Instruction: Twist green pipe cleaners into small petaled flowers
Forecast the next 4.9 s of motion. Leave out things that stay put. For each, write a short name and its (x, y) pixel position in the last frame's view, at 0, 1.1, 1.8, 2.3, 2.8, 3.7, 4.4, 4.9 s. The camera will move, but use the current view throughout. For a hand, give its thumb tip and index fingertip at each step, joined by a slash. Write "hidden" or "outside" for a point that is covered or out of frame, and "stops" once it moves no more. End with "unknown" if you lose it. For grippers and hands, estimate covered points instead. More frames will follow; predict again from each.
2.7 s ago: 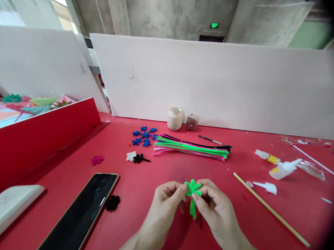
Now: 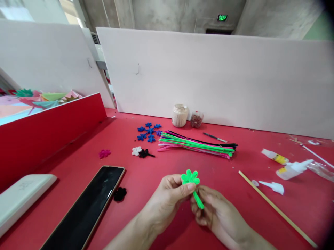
green pipe cleaner flower: (192, 181) (188, 178) (189, 178) (188, 178) (191, 180) (187, 176) (192, 184) (188, 180)
left hand: (196, 185)/(199, 195) (194, 180)/(195, 187) (194, 182)/(194, 188) (194, 181)/(191, 192) (195, 184)/(193, 194) (192, 180)/(191, 188) (195, 191)/(192, 197) (194, 183)/(192, 192)
right hand: (199, 190)/(195, 200) (195, 189)/(199, 203) (196, 194)/(199, 209) (197, 192)/(196, 203) (202, 201)/(197, 215) (197, 192)/(192, 207) (205, 210)/(201, 223) (202, 195)/(204, 208)

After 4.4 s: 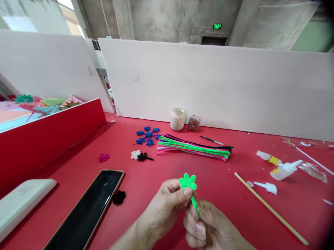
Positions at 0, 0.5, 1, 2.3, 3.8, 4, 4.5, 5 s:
green pipe cleaner flower: (188, 185) (186, 182) (188, 182) (193, 179) (192, 187) (192, 187) (193, 189) (193, 190)
left hand: (192, 191)/(189, 197) (192, 184)/(189, 193) (193, 185)/(192, 195) (189, 183)/(194, 197) (193, 186)/(196, 193) (193, 186)/(194, 196) (195, 191)/(197, 197) (198, 192)/(197, 196)
right hand: (201, 209)/(198, 222) (199, 196)/(201, 209) (195, 194)/(193, 209) (193, 197)/(195, 206) (204, 184)/(203, 199) (199, 190)/(200, 196) (199, 192)/(201, 199) (199, 192)/(203, 200)

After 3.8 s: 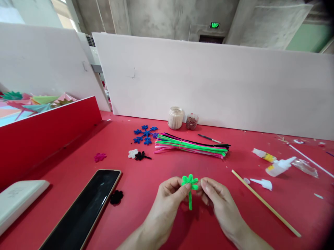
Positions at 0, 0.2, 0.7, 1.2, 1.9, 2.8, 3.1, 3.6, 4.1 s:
green pipe cleaner flower: (190, 185) (191, 185) (192, 187) (192, 188) (191, 186) (192, 191) (191, 191) (192, 188) (195, 186)
left hand: (191, 184)/(194, 191) (192, 184)/(193, 194) (194, 189)/(195, 195) (197, 190)/(196, 194) (194, 186)/(196, 193) (204, 196)/(198, 205) (202, 193)/(197, 202) (196, 190)/(196, 199) (194, 185)/(196, 197)
right hand: (202, 182)/(201, 196) (197, 187)/(198, 193) (197, 190)/(199, 196) (198, 190)/(201, 198) (196, 188)/(199, 197) (197, 188)/(203, 201) (197, 188)/(201, 199) (198, 188)/(200, 201) (198, 185)/(199, 194)

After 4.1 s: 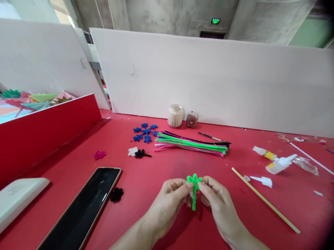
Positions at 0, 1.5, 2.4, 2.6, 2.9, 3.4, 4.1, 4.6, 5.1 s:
green pipe cleaner flower: (195, 183) (196, 188) (187, 177) (188, 178) (185, 178) (183, 175) (184, 176) (183, 179) (187, 180)
left hand: (193, 183)/(195, 195) (200, 190)/(198, 202) (187, 179)/(188, 185) (184, 176)/(188, 190) (190, 181)/(191, 187) (189, 178)/(188, 182) (189, 180)/(187, 185) (190, 180)/(190, 185) (192, 183)/(192, 197)
right hand: (197, 183)/(199, 192) (198, 185)/(199, 192) (190, 190)/(194, 201) (189, 192)/(194, 202) (191, 194)/(197, 205) (193, 190)/(197, 204) (196, 191)/(198, 205) (195, 194)/(197, 208) (193, 199)/(189, 210)

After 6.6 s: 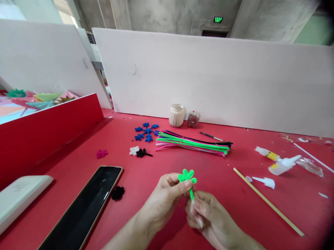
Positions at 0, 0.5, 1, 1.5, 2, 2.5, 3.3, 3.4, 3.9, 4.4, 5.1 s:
green pipe cleaner flower: (188, 179) (184, 180) (185, 176) (187, 178) (187, 180) (191, 174) (198, 181) (197, 183) (198, 182) (198, 178) (200, 179)
left hand: (193, 182)/(194, 189) (192, 181)/(192, 184) (189, 178)/(189, 191) (192, 182)/(193, 187) (194, 183)/(193, 186) (193, 184)/(195, 188) (200, 187)/(201, 192) (198, 185)/(198, 190) (197, 188)/(196, 199) (204, 190)/(205, 206) (195, 189)/(198, 202)
right hand: (194, 201)/(196, 218) (194, 195)/(194, 208) (194, 194)/(188, 208) (192, 200)/(196, 214) (196, 200)/(199, 216) (192, 194)/(195, 208) (201, 182)/(202, 192) (200, 184)/(202, 193) (199, 183)/(200, 193) (200, 179)/(201, 189) (202, 176)/(200, 182)

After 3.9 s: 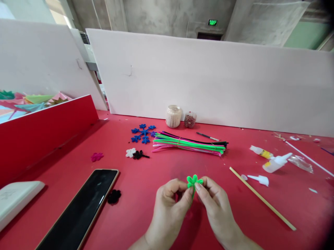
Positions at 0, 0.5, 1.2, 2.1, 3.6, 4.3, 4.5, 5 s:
green pipe cleaner flower: (195, 183) (194, 179) (196, 179) (197, 181) (196, 195) (197, 194) (196, 194) (193, 188)
left hand: (194, 189)/(193, 200) (201, 191)/(202, 206) (192, 190)/(195, 203) (197, 198)/(199, 214) (196, 189)/(194, 194) (189, 181)/(192, 193) (193, 185)/(192, 193) (188, 181)/(190, 187)
right hand: (196, 184)/(197, 194) (196, 180)/(197, 190) (198, 177)/(196, 182) (194, 178)/(199, 189) (197, 188)/(201, 198) (197, 186)/(195, 195) (196, 187)/(197, 197) (197, 181)/(195, 191)

